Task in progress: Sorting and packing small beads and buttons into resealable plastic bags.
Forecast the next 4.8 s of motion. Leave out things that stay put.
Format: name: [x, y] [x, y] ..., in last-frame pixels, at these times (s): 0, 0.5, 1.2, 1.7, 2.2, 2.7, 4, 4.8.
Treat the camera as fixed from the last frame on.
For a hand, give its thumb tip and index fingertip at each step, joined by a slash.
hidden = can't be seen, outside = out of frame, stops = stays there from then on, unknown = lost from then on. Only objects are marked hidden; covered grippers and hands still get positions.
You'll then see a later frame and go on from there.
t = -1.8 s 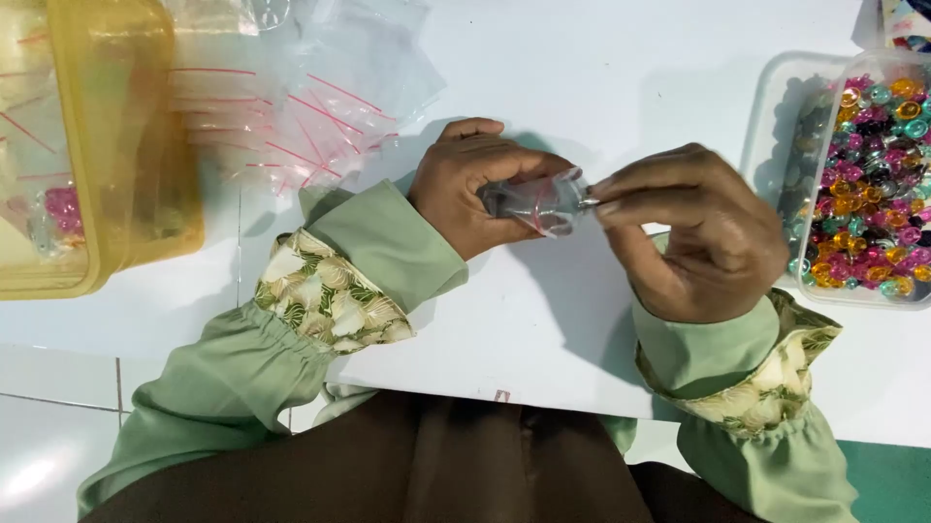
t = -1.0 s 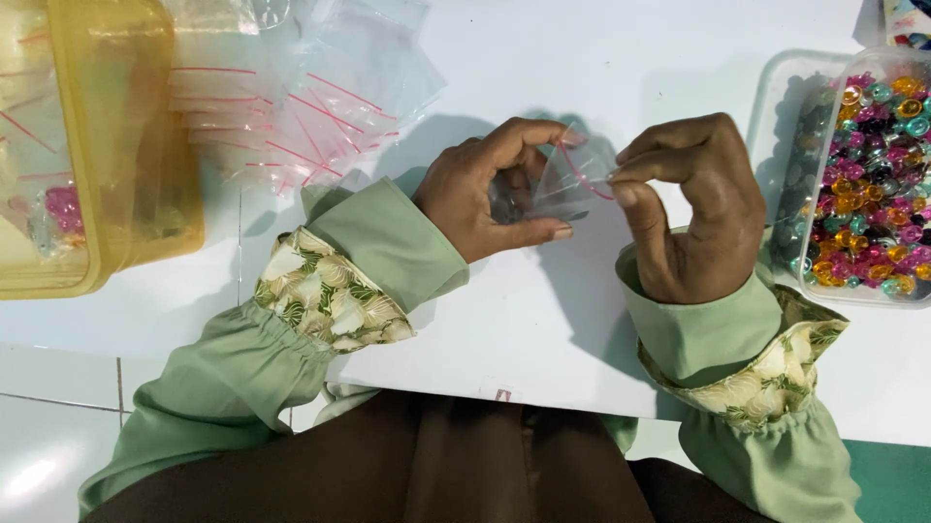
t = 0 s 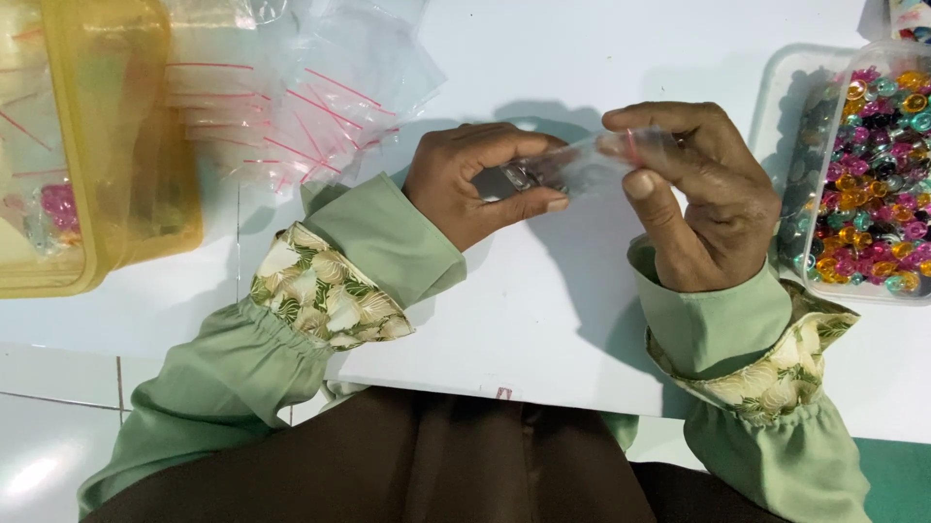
small zip bag of gray buttons: [582, 163] [589, 160] [584, 176] [585, 178] [613, 119] [552, 137] [563, 173] [557, 173]
left hand: [565, 199]/[561, 154] [564, 198]/[569, 178] [557, 177]/[558, 169] [561, 181]/[554, 182] [552, 165]/[532, 67] [546, 171]/[555, 137] [528, 183]/[551, 155] [535, 163]/[543, 153]
right hand: [640, 176]/[618, 144] [649, 159]/[647, 155] [613, 181]/[611, 174] [614, 181]/[611, 177] [617, 152]/[617, 148] [614, 145]/[592, 147] [583, 181]/[585, 179] [560, 186]/[572, 178]

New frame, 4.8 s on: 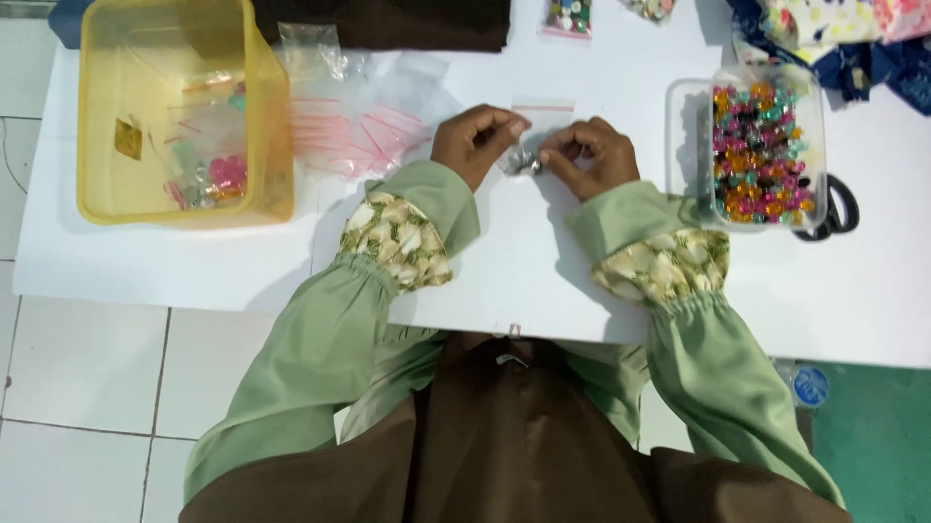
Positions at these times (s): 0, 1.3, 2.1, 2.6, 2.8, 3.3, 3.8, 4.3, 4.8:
small zip bag of gray buttons: [535, 139] [521, 127] [522, 121] [515, 137] [469, 133] [160, 112] hidden hidden hidden
left hand: [519, 124]/[524, 122] [520, 94]/[519, 110] [511, 89]/[514, 108] [503, 128]/[503, 113] [434, 141]/[450, 132] [108, 131]/[127, 80] [287, 119]/[286, 83] [679, 171]/[711, 140] [716, 133]/[730, 131]
right hand: [539, 155]/[546, 149] [542, 105]/[540, 117] [543, 118]/[544, 120] [522, 144]/[520, 139] [478, 160]/[475, 148] [202, 66]/[174, 87] [418, 146]/[399, 133] [747, 157]/[741, 134] [770, 171]/[760, 155]

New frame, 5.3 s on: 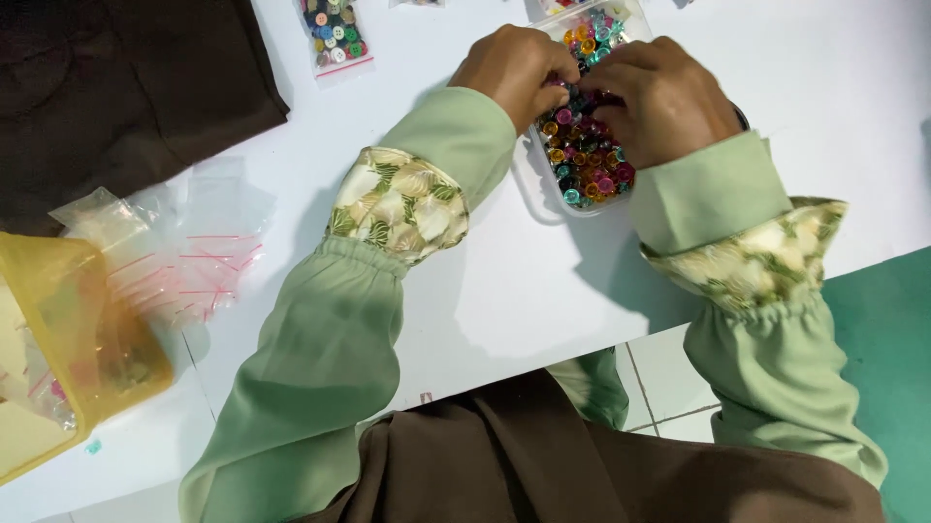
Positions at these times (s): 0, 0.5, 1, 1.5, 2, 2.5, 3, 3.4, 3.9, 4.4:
left hand: [563, 91]/[572, 78] [567, 98]/[571, 87] [560, 107]/[575, 98] [531, 119]/[536, 97] [373, 189]/[373, 174] [499, 203]/[509, 181] [580, 158]/[583, 172] [605, 158]/[611, 151] [591, 137]/[598, 130] [564, 127]/[573, 109]
right hand: [606, 110]/[582, 80] [619, 92]/[608, 78] [603, 134]/[585, 120] [584, 116]/[571, 102] [390, 203]/[386, 204] [622, 184]/[602, 162] [619, 162]/[613, 152] [636, 143]/[618, 132] [601, 177]/[587, 175] [598, 164]/[592, 146]

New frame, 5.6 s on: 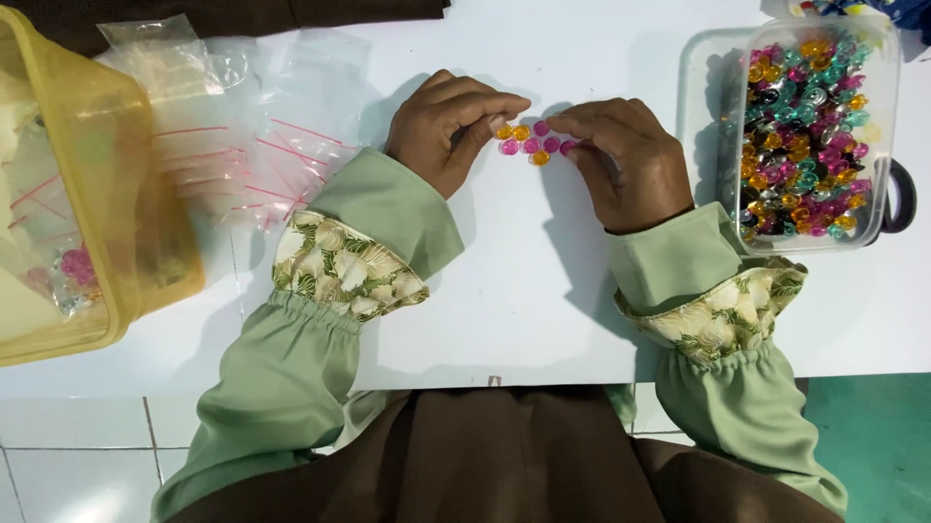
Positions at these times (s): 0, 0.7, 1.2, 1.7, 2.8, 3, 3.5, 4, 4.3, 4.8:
orange button: [540, 157] [543, 163] [541, 181] [554, 212] hidden hidden hidden hidden hidden hidden
pair of orange buttons: [512, 132] [512, 132] [512, 132] [512, 132] [512, 132] [500, 167] hidden hidden hidden hidden
left hand: [496, 114]/[525, 104] [509, 138]/[541, 133] [502, 138]/[511, 135] [509, 157]/[514, 153] [514, 185]/[519, 146] [476, 194]/[470, 122] [469, 170]/[476, 149] [523, 177]/[541, 122] [605, 171]/[619, 128] [786, 173]/[797, 187]
right hand: [577, 142]/[555, 120] [540, 160]/[541, 149] [541, 180]/[543, 170] [552, 211]/[561, 203] [580, 198]/[587, 175] [540, 178]/[516, 158] [494, 191]/[493, 183] [575, 228]/[554, 222] [686, 210]/[681, 194] [864, 170]/[870, 142]

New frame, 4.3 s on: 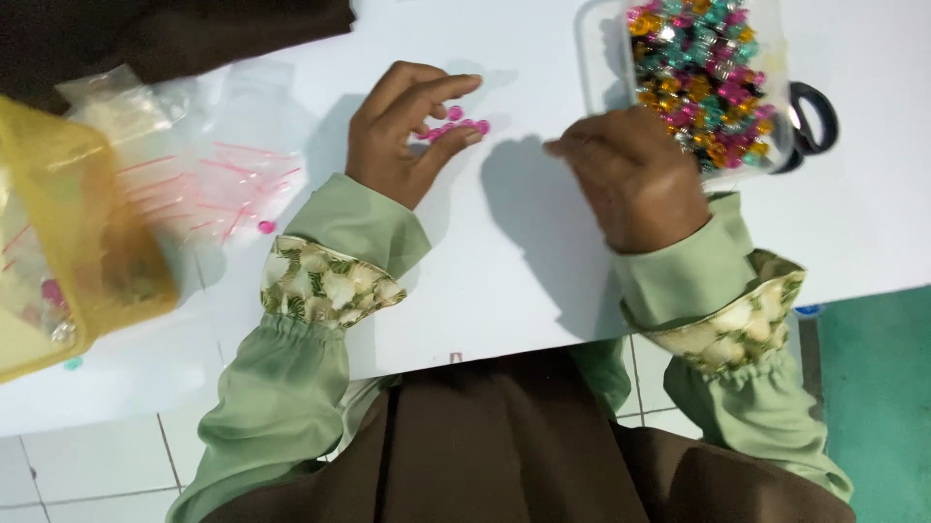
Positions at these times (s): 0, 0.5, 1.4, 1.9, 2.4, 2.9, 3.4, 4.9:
bunch of pink buttons: [454, 125] [454, 125] [454, 125] [421, 144] [406, 131] [406, 131] [406, 131] [402, 123]
left hand: [480, 127]/[475, 84] [687, 113]/[697, 123] [579, 127]/[590, 92] [441, 176]/[409, 85] [475, 192]/[427, 105] [248, 236]/[236, 217] [279, 230]/[275, 217] [440, 151]/[412, 79]
right hand: [562, 151]/[553, 137] [750, 94]/[741, 65] [643, 106]/[631, 83] [424, 138]/[401, 136] [415, 120]/[409, 86] [399, 177]/[393, 90] [411, 177]/[404, 87] [422, 117]/[420, 110]

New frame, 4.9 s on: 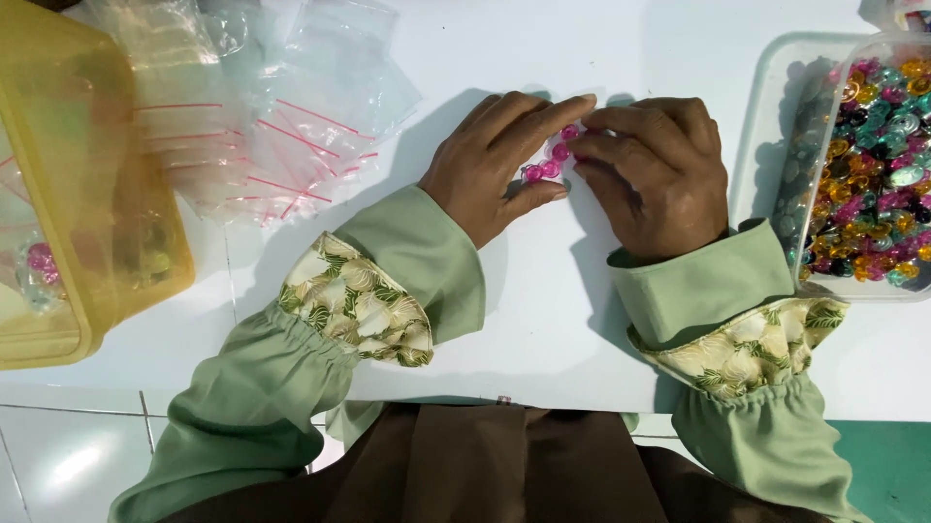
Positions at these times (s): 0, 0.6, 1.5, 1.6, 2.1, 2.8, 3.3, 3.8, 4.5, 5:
bunch of pink buttons: [554, 157] [586, 148] [586, 153] [586, 151] [587, 150] [586, 152] [591, 160] [591, 163] [582, 160] [595, 159]
left hand: [571, 188]/[585, 104] [563, 165]/[587, 116] [560, 155]/[590, 121] [558, 149]/[585, 113] [568, 186]/[578, 105] [557, 166]/[576, 130] [577, 183]/[589, 127] [570, 162]/[592, 149] [578, 169]/[591, 133] [577, 156]/[592, 92]
right hand: [574, 149]/[577, 143] [605, 151]/[619, 110] [598, 155]/[601, 136] [587, 157]/[601, 125] [583, 176]/[609, 111] [602, 160]/[606, 118] [597, 179]/[609, 124] [621, 162]/[616, 129] [606, 177]/[614, 147] [676, 124]/[645, 96]

